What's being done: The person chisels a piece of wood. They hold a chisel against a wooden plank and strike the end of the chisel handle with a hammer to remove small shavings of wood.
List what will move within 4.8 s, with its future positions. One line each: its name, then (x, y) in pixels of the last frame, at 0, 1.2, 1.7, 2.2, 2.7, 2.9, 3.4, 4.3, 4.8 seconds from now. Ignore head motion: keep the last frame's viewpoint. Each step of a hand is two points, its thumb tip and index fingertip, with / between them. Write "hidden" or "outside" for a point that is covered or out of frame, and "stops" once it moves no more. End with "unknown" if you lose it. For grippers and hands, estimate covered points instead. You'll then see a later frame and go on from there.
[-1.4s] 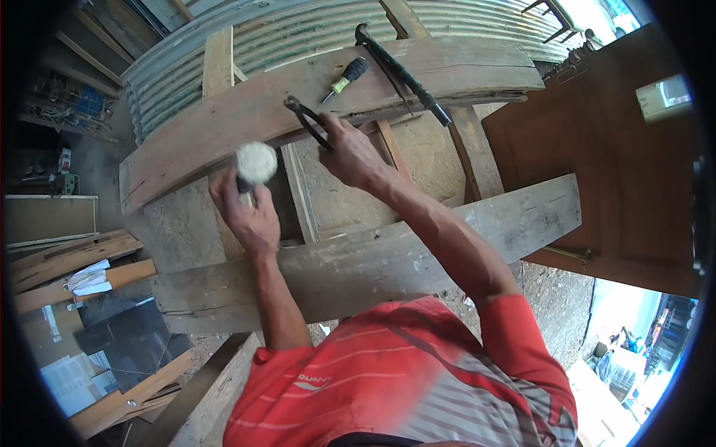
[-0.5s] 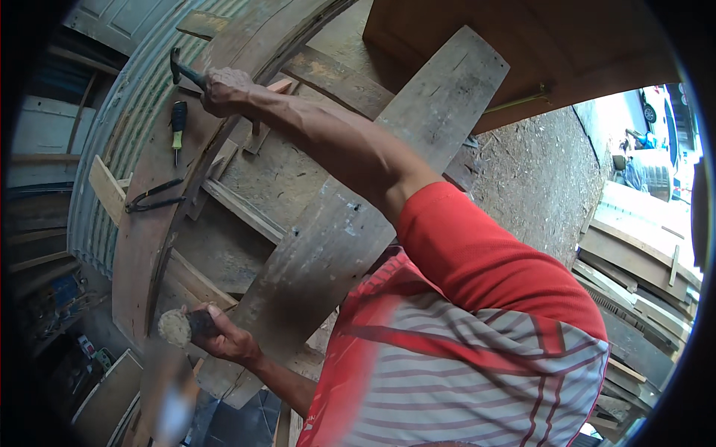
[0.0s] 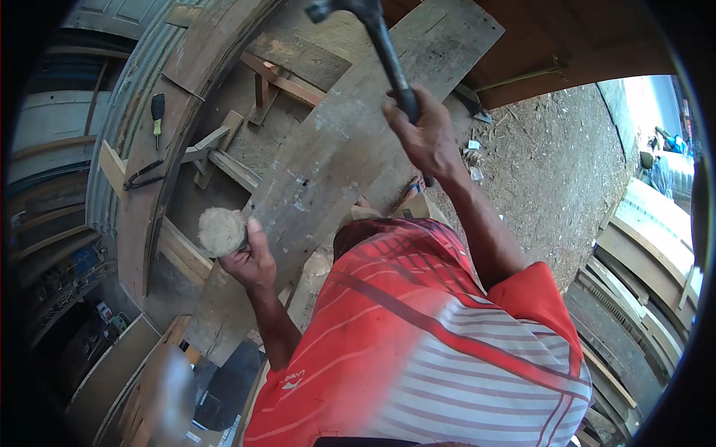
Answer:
chisel with mushroomed handle: (233, 239) (388, 129) (376, 122) (391, 117) (401, 29) (409, 27) (463, 122) (431, 135) (450, 82)
claw hammer: (394, 73) (458, 103) (455, 101) (454, 102) (480, 111) (481, 114) (464, 99) (447, 114) (522, 119)
wide grey wooden plank: (324, 162) (324, 162) (324, 162) (324, 162) (324, 162) (324, 162) (324, 162) (324, 162) (362, 96)
left hand: (251, 224)/(233, 211) (383, 146)/(368, 105) (372, 141)/(359, 104) (402, 131)/(387, 95) (398, 62)/(379, 42) (436, 31)/(410, 24) (477, 98)/(454, 123) (453, 103)/(433, 127) (472, 112)/(454, 92)
right hand: (387, 110)/(398, 102) (454, 130)/(459, 126) (454, 127)/(460, 124) (449, 125)/(455, 125) (462, 145)/(462, 148) (478, 140)/(480, 138) (460, 138)/(463, 132) (449, 155)/(445, 144) (501, 135)/(495, 144)

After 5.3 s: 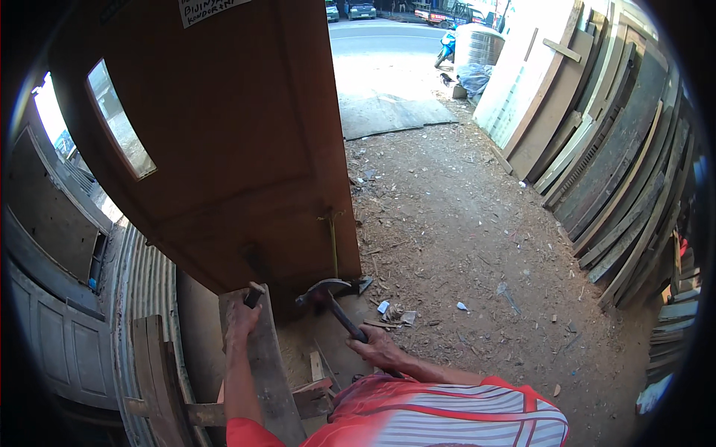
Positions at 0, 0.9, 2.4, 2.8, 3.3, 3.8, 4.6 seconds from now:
chisel with mushroomed handle: (251, 301) (275, 312) (225, 382) (241, 364) (257, 366) (252, 379) (272, 374)
claw hammer: (345, 320) (368, 317) (371, 334) (362, 339) (356, 328) (363, 327) (324, 345)
wide grey wooden plank: (266, 397) (281, 399) (290, 442) stops
left hand: (261, 306)/(246, 297) (289, 320)/(274, 309) (225, 367)/(229, 367) (249, 349)/(246, 347) (264, 361)/(265, 356) (257, 367)/(255, 366) (287, 364)/(280, 365)
right hand: (349, 341)/(357, 343) (370, 341)/(376, 340) (373, 348)/(378, 350) (367, 355)/(372, 355) (360, 347)/(364, 345) (365, 345)/(365, 345) (332, 362)/(335, 350)

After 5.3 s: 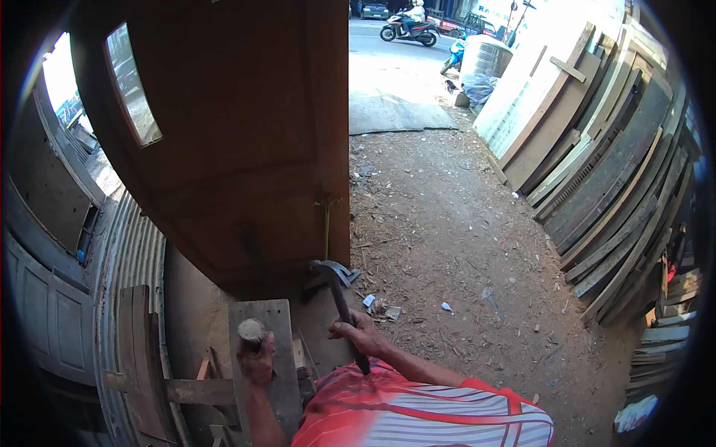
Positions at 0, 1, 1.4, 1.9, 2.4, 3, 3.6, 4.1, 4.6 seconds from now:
chisel with mushroomed handle: (253, 342) (238, 331) (246, 330) (248, 329) (254, 329) (258, 331) (267, 328) (276, 332) (228, 341)
claw hammer: (346, 315) (334, 305) (317, 291) (316, 239) (297, 304) (309, 304) (328, 273) (338, 307) (353, 307)
left hand: (270, 336)/(264, 338) (254, 318)/(249, 319) (262, 320)/(250, 313) (267, 320)/(253, 313) (272, 322)/(258, 311) (271, 319)/(260, 311) (283, 320)/(271, 312) (290, 318)/(279, 315) (229, 318)/(233, 329)
right hand: (335, 322)/(336, 323) (333, 311)/(334, 317) (316, 301)/(315, 299) (313, 259)/(307, 251) (304, 309)/(313, 304) (306, 313)/(318, 311) (314, 277)/(326, 282) (330, 313)/(344, 315) (340, 312)/(354, 314)

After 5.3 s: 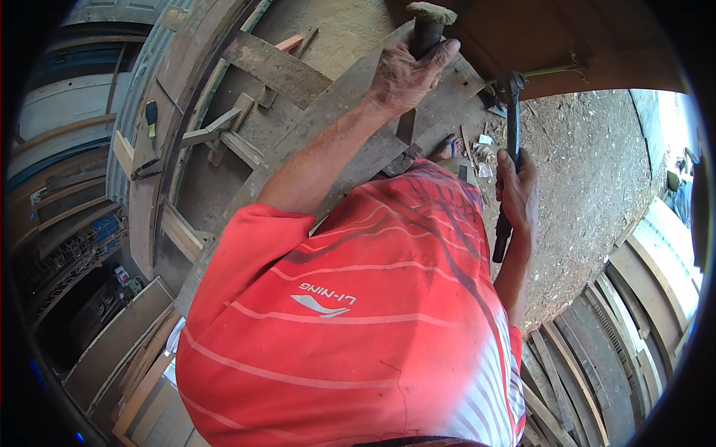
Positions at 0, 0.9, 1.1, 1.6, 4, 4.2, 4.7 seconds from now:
chisel with mushroomed handle: (418, 61) (417, 63) (420, 61) (416, 62) (272, 116) (277, 103) (277, 98)
claw hammer: (511, 159) (563, 124) (516, 99) (515, 102) (454, 150) (457, 137) (460, 135)
left hand: (456, 49)/(442, 59) (460, 63)/(444, 54) (461, 67)/(446, 56) (455, 70)/(443, 53) (299, 116)/(281, 111) (296, 105)/(278, 106) (297, 100)/(283, 100)
right hand: (501, 152)/(499, 162) (544, 123)/(541, 127) (519, 115)/(527, 111) (511, 126)/(527, 120) (447, 167)/(454, 168) (449, 150)/(455, 155) (450, 150)/(458, 149)

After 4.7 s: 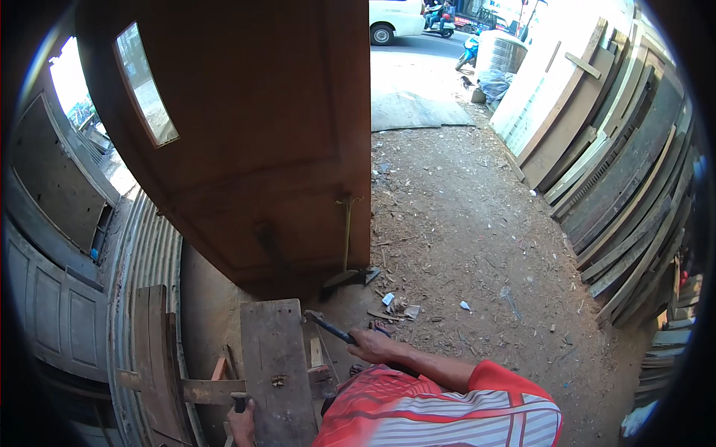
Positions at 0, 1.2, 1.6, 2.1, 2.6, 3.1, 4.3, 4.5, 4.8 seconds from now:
chisel with mushroomed handle: (241, 408) (272, 409) (298, 409) (255, 415) (251, 425) (256, 430) (269, 429) stops
claw hammer: (342, 335) (336, 346) (342, 341) (353, 323) (336, 327) (298, 340) (254, 437) outside (257, 434)
left hand: (252, 401)/(246, 407) (280, 400)/(258, 386) (317, 400)/(290, 379) (236, 408)/(231, 402) (226, 428)/(230, 431) (236, 430)/(242, 434) (251, 422)/(260, 425) stops
right hand: (347, 348)/(353, 341) (346, 357)/(339, 342) (348, 350)/(341, 336) (350, 331)/(345, 322) (337, 336)/(332, 327) (304, 349)/(296, 339) (245, 435)/outside outside (248, 429)/outside

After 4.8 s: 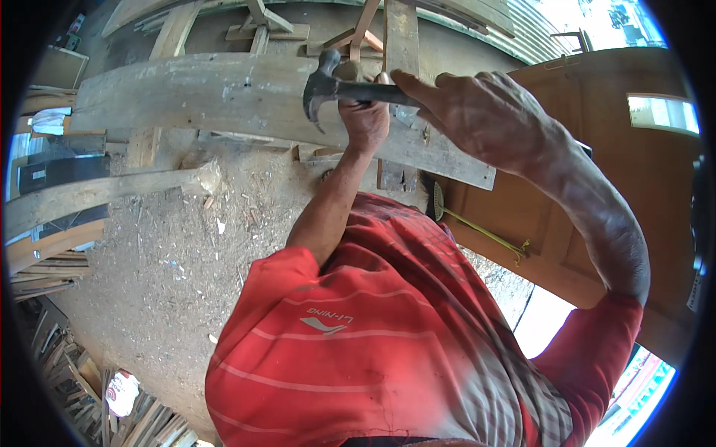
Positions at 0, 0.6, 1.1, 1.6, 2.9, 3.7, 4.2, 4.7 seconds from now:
chisel with mushroomed handle: (364, 89) (363, 97) (351, 99) (341, 91) (387, 107) (438, 81) (377, 91) (364, 92)
claw hammer: (425, 101) (428, 89) (468, 159) (459, 160) (463, 163) stops
left hand: (380, 75)/(377, 86) (363, 78)/(360, 82) (336, 73)/(337, 78) (351, 52)/(350, 58) (400, 131)/(400, 105) (468, 89)/(457, 76) (375, 58)/(377, 64) (366, 72)/(358, 62)
right hand: (436, 93)/(401, 59) (439, 106)/(425, 69) (461, 156)/(465, 150) (452, 159)/(453, 161) (457, 158)/(452, 168) stops

